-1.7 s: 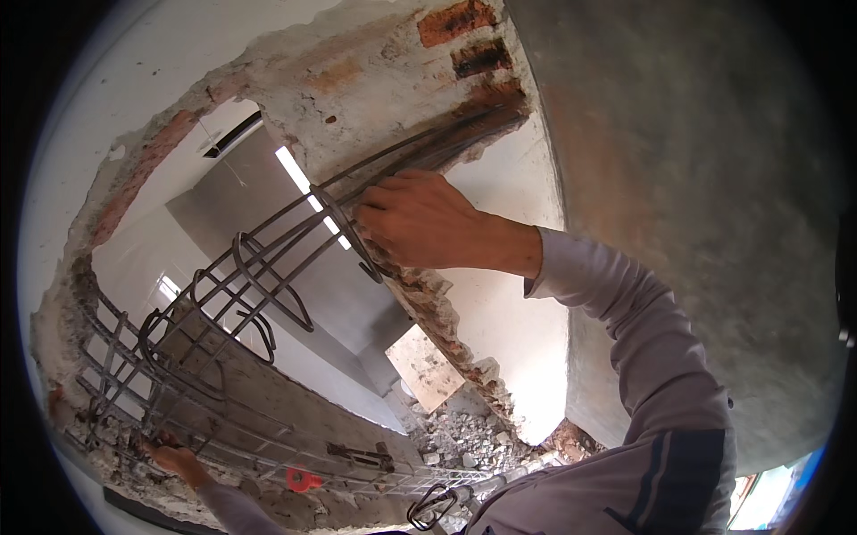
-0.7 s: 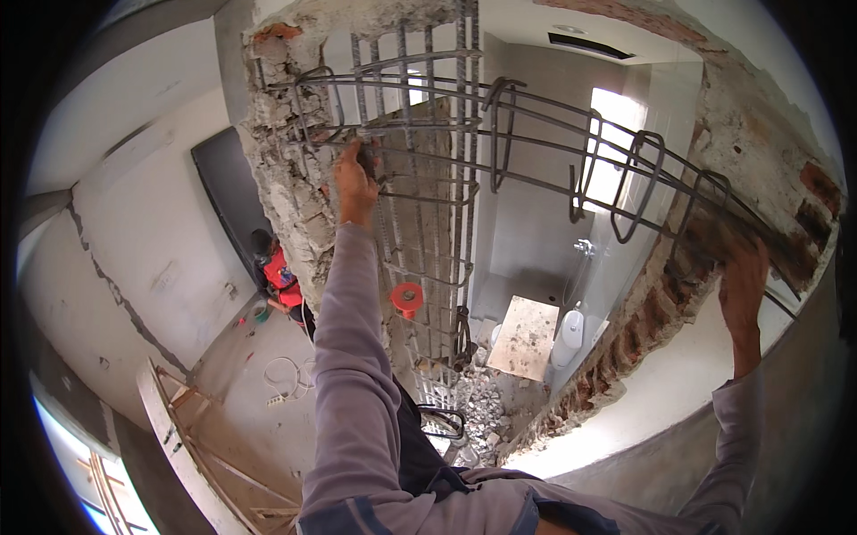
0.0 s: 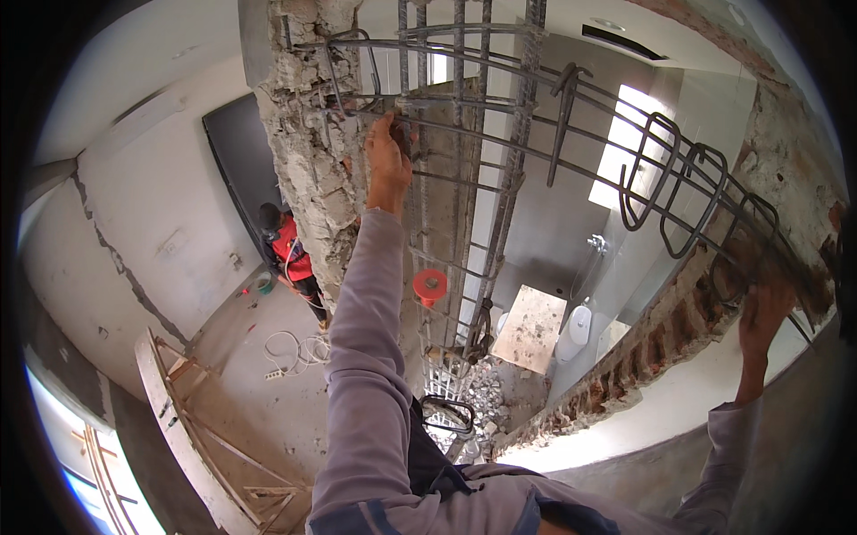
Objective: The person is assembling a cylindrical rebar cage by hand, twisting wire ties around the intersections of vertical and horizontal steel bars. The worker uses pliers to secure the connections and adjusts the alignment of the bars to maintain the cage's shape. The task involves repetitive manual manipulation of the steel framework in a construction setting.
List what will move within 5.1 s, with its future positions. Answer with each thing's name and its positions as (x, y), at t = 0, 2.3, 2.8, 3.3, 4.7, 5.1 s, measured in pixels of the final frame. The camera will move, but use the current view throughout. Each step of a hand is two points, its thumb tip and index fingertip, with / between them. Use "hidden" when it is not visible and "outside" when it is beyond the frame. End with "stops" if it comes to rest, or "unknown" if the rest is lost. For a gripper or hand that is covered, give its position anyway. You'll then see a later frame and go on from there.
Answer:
rebar cage of long bars and loops: (596, 140) hidden (593, 151) (586, 138) (582, 123) (577, 127)
rectangular steel stirrup: (447, 415) (445, 419) (462, 414) (353, 250) (324, 124) (326, 111)
left hand: (387, 116)/(394, 115) (423, 419)/(415, 416) (436, 396)/(437, 398) (305, 220)/(313, 232) (292, 122)/(298, 130) (295, 114)/(297, 119)

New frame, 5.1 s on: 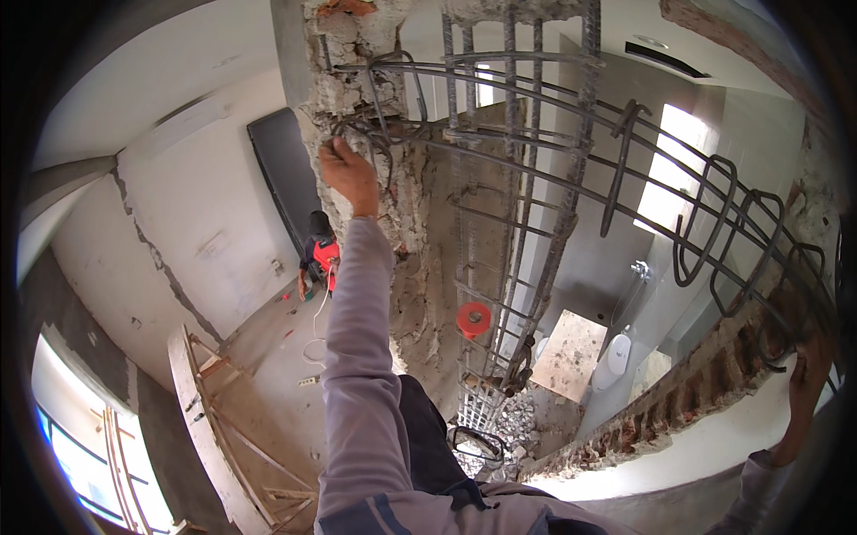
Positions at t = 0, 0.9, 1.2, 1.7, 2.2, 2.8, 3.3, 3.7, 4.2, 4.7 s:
rebar cage of long bars and loops: (627, 158) (629, 162) (624, 170) (646, 182) (676, 193) (680, 193) (619, 170) (664, 178) (675, 187) (676, 193)
rectangular steel stirrup: (368, 140) (367, 155) (365, 159) (381, 138) (354, 138) (367, 127) (383, 150) hidden hidden hidden
left hand: (337, 140)/(339, 145) (352, 125)/(352, 136) (354, 116)/(355, 132) (358, 89)/(360, 100) (334, 106)/(329, 108) (343, 113)/(342, 111) (346, 114)/(349, 121) (331, 124)/(329, 119) (344, 114)/(341, 109) (348, 117)/(344, 111)
right hand: (806, 353)/(811, 336) (803, 350)/(801, 363) (804, 355)/(812, 343) (800, 361)/(802, 366) (768, 358)/(774, 358) (787, 332)/(796, 308) (791, 274)/(801, 254) (776, 269)/(782, 262) (781, 277)/(789, 282) (775, 280)/(789, 290)

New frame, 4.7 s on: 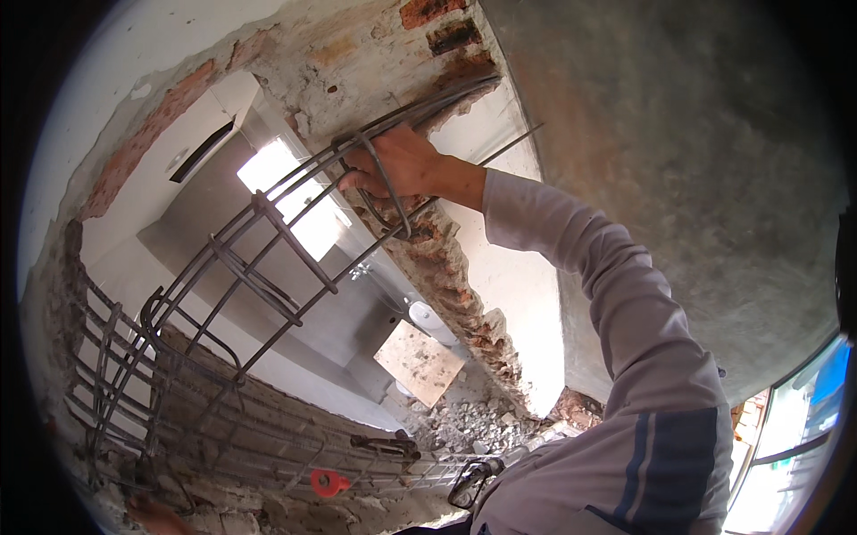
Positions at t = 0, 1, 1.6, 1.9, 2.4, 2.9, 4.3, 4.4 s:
rebar cage of long bars and loops: (248, 267) (204, 335) (250, 277) (247, 279) (246, 295) (241, 297) (204, 339) (203, 337)
left hand: (130, 498)/(125, 497) (128, 500)/(134, 503) (132, 498)/(126, 500) (133, 502)/(127, 505) (130, 506)/(123, 508) (135, 519)/(127, 518) (136, 496)/(126, 486) (137, 495)/(126, 485)
right hand: (345, 190)/(369, 166) (369, 164)/(362, 154) (336, 203)/(359, 180) (335, 205)/(360, 187) (351, 223)/(370, 209) (356, 211)/(348, 209) (371, 185)/(372, 182) (372, 188)/(376, 185)

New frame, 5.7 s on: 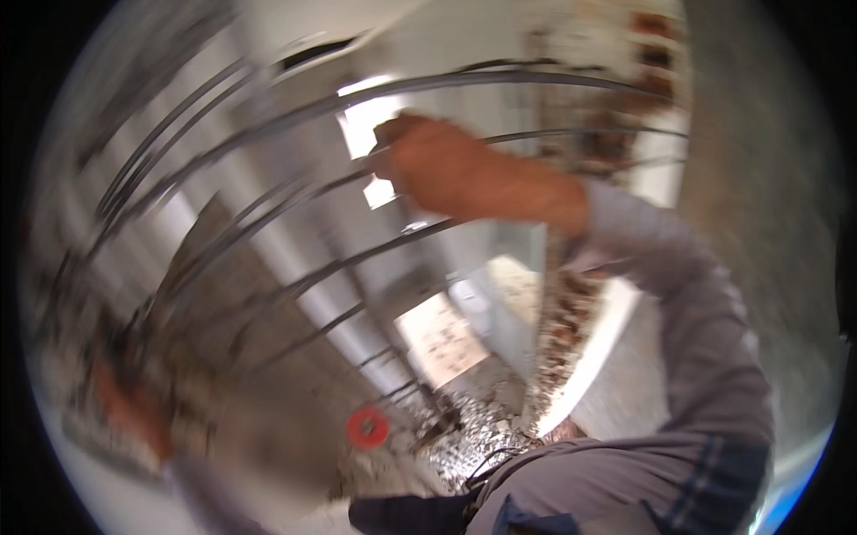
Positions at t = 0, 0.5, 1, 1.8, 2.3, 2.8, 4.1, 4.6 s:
rebar cage of long bars and loops: (335, 181) (459, 151) (472, 148) (385, 180) (409, 170) (436, 160) (389, 185) (371, 188)
rectangular steel stirrup: hidden hidden hidden hidden hidden hidden (140, 360) (165, 377)
steel pincer pliers: (441, 400) (441, 400) (441, 400) (441, 400) (441, 400) (446, 394) (467, 272) (382, 233)
right hand: (415, 177)/(396, 175) (676, 130)/(675, 115) (667, 148)/(669, 144) unknown

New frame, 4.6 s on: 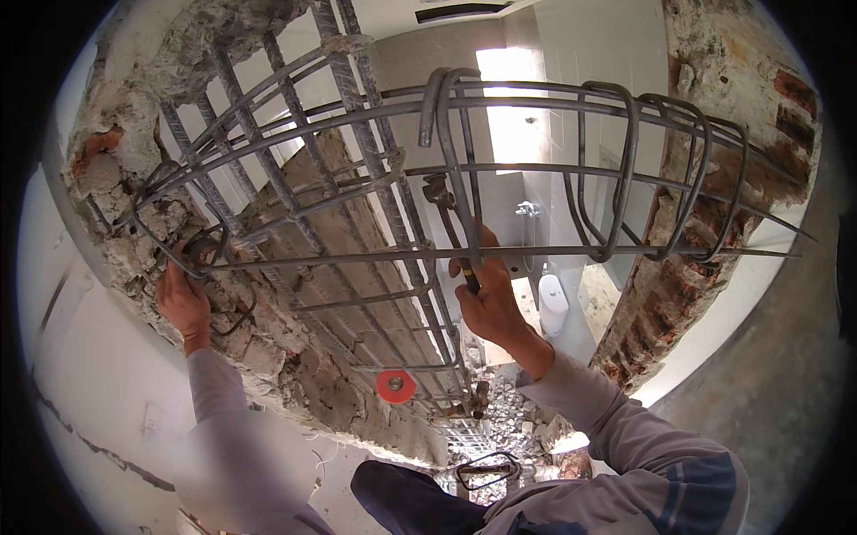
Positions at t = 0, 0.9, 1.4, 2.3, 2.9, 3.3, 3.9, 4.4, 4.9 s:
rebar cage of long bars and loops: (469, 167) (472, 166) (474, 165) (477, 168) (479, 172) (469, 171) (460, 154) (444, 169) (477, 167)
steel pincer pliers: (453, 227) (443, 231) (449, 213) (452, 212) (452, 215) (447, 214) (450, 217) (451, 215) (450, 202)
left hand: (180, 274)/(176, 242) (180, 277)/(178, 245) (179, 274)/(180, 245) (179, 276)/(178, 246) (181, 278)/(179, 246) (178, 279)/(176, 248) (181, 277)/(180, 245) (185, 282)/(187, 261) (189, 275)/(185, 256)
right hand: (471, 287)/(460, 273) (460, 298)/(442, 270) (456, 282)/(450, 256) (457, 272)/(454, 243) (471, 285)/(466, 244) (474, 291)/(468, 267) (468, 285)/(463, 259) (460, 272)/(462, 229) (461, 237)/(459, 195)

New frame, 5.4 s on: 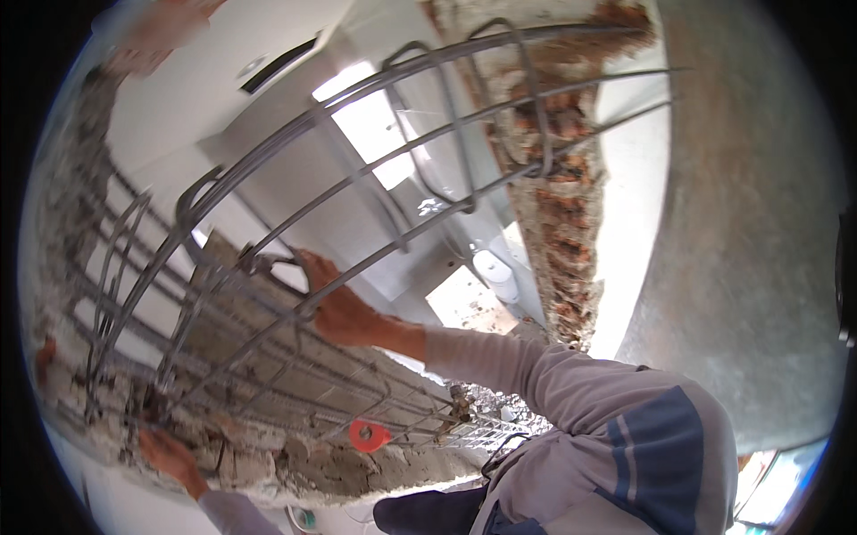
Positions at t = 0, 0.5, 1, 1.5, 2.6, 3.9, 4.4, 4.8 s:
rebar cage of long bars and loops: (321, 201) (322, 184) (326, 175) (366, 168) (304, 212) (298, 216) (294, 219) (303, 218)
steel pincer pliers: (281, 272) (325, 297) (480, 321) (697, 100) (611, 81) (616, 77) (611, 79) (612, 88)
right hand: (319, 302)/(296, 250) (366, 330)/(338, 282) (518, 363)/(484, 333) (726, 120)/(717, 71) (655, 81)/(609, 36) (664, 63)/(615, 27) (662, 75)/(615, 34) (652, 81)/(616, 42)

